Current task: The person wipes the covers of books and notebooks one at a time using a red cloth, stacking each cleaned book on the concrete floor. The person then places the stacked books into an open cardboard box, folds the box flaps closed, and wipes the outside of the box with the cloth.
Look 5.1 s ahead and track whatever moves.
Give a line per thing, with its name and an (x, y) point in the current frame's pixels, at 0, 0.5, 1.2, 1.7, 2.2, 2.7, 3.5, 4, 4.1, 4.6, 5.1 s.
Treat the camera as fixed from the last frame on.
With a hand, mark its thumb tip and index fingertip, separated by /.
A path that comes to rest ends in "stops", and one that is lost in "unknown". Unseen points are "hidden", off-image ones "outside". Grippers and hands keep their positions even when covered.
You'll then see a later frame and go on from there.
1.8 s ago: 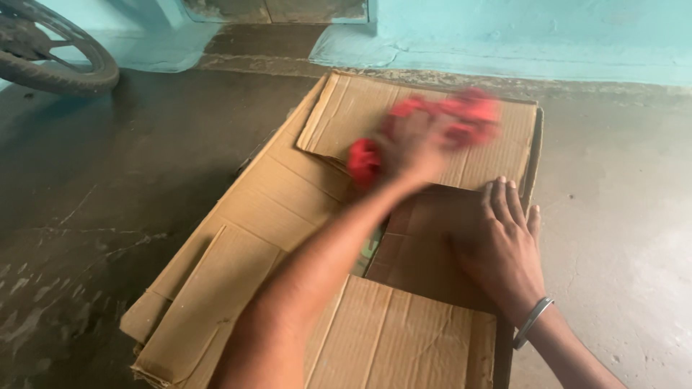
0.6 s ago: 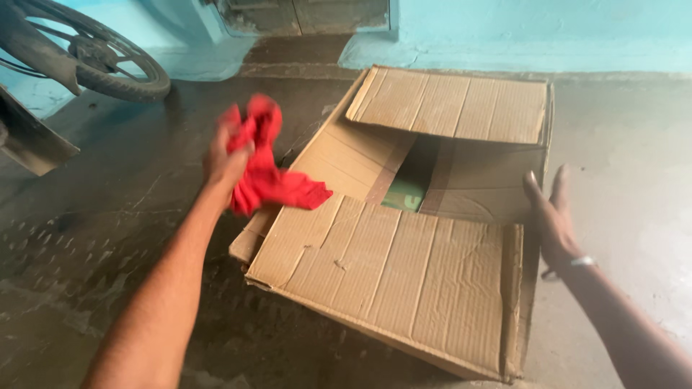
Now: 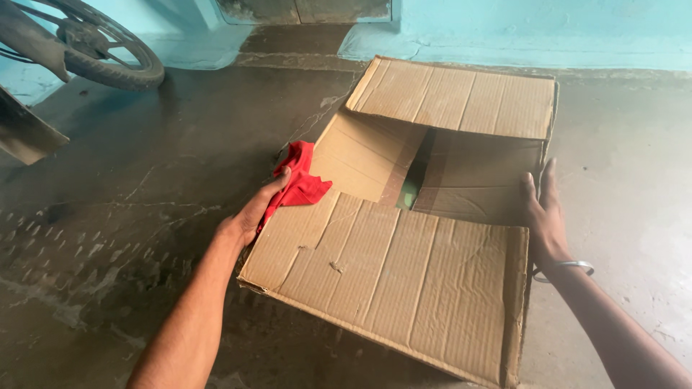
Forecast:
red cloth: (297, 179) (297, 179) (300, 181) (292, 179) (396, 196) (402, 197) (446, 233) (429, 260) (389, 236) (471, 263) (447, 243)
left hand: (285, 176)/(304, 182) (306, 192)/(295, 172) (307, 194)/(294, 171) (300, 190)/(282, 175) (387, 222)/(399, 200) (408, 226)/(407, 194) (437, 262)/(431, 230) (411, 283)/(406, 269) (373, 257)/(370, 248) (499, 296)/(483, 284) (466, 275)/(447, 231)
right hand: (524, 176)/(554, 157) (502, 178)/(542, 140) (476, 181)/(532, 135) (473, 196)/(521, 152) (474, 193)/(527, 143) (492, 186)/(528, 148) (479, 221)/(481, 195) (481, 225)/(482, 201) (481, 227)/(482, 202) (489, 226)/(481, 203) (484, 236)/(480, 204)

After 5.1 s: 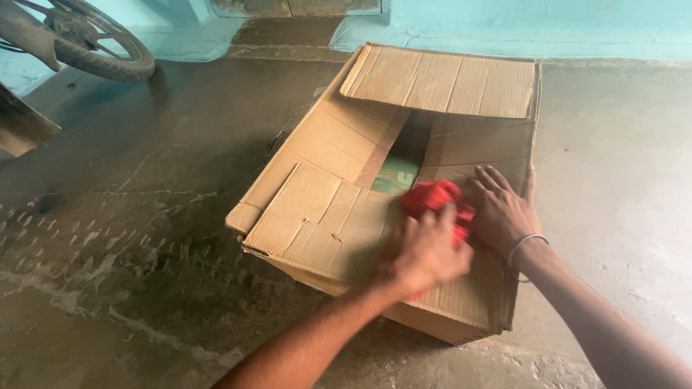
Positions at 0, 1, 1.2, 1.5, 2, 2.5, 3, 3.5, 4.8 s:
red cloth: (435, 214) (294, 159) (346, 184) (364, 184) (466, 193) (464, 213) (466, 214) (470, 166) (340, 141)
left hand: (452, 242)/(435, 204) (318, 194)/(323, 176) (337, 205)/(343, 192) (378, 214)/(377, 187) (477, 229)/(480, 199) (471, 242)/(475, 217) (474, 256)/(475, 235) (486, 191)/(484, 186) (355, 158)/(356, 138)
right hand: (470, 209)/(467, 181) (468, 200)/(471, 178) (468, 202)/(472, 179) (468, 200)/(472, 177) (490, 174)/(486, 167) (496, 160)/(486, 153) (496, 161)/(487, 154) (498, 161)/(491, 148) (454, 205)/(478, 172)

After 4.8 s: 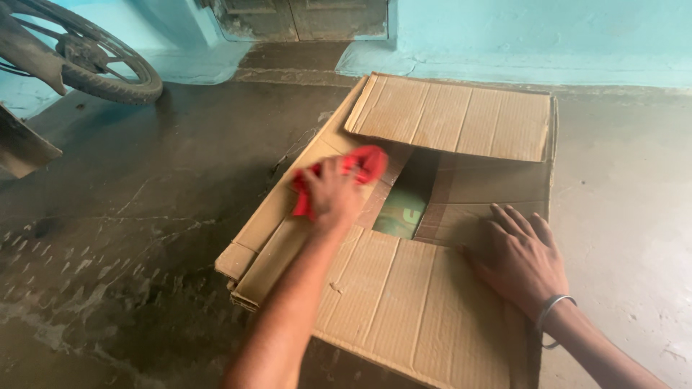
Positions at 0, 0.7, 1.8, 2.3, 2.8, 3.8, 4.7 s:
red cloth: (342, 176) (317, 174) (410, 275) (412, 279) (318, 237) (375, 264) (357, 271)
left hand: (357, 193)/(359, 172) (324, 186)/(323, 171) (429, 304)/(435, 271) (449, 304)/(452, 268) (353, 247)/(349, 220) (425, 277)/(427, 247) (370, 293)/(381, 266)
right hand: (462, 251)/(487, 216) (463, 251)/(484, 216) (483, 247)/(480, 221) stops

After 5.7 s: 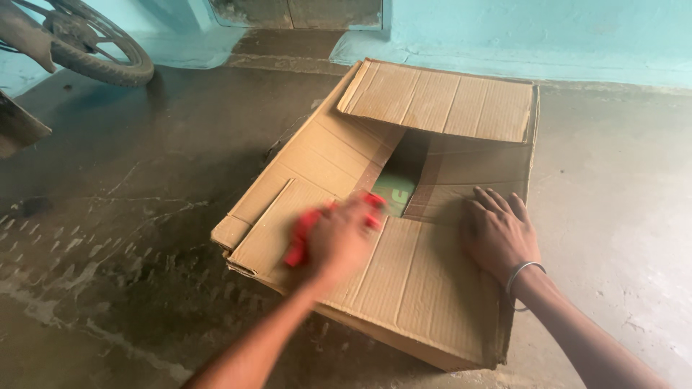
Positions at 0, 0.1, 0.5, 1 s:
red cloth: (330, 224) (387, 258) (406, 233) (416, 247)
left hand: (357, 228)/(368, 214) (411, 279)/(423, 262) (447, 250)/(460, 217) (443, 267)/(456, 236)
right hand: (467, 219)/(468, 201) (469, 216)/(471, 193) (491, 196)/(493, 177) (489, 206)/(542, 165)

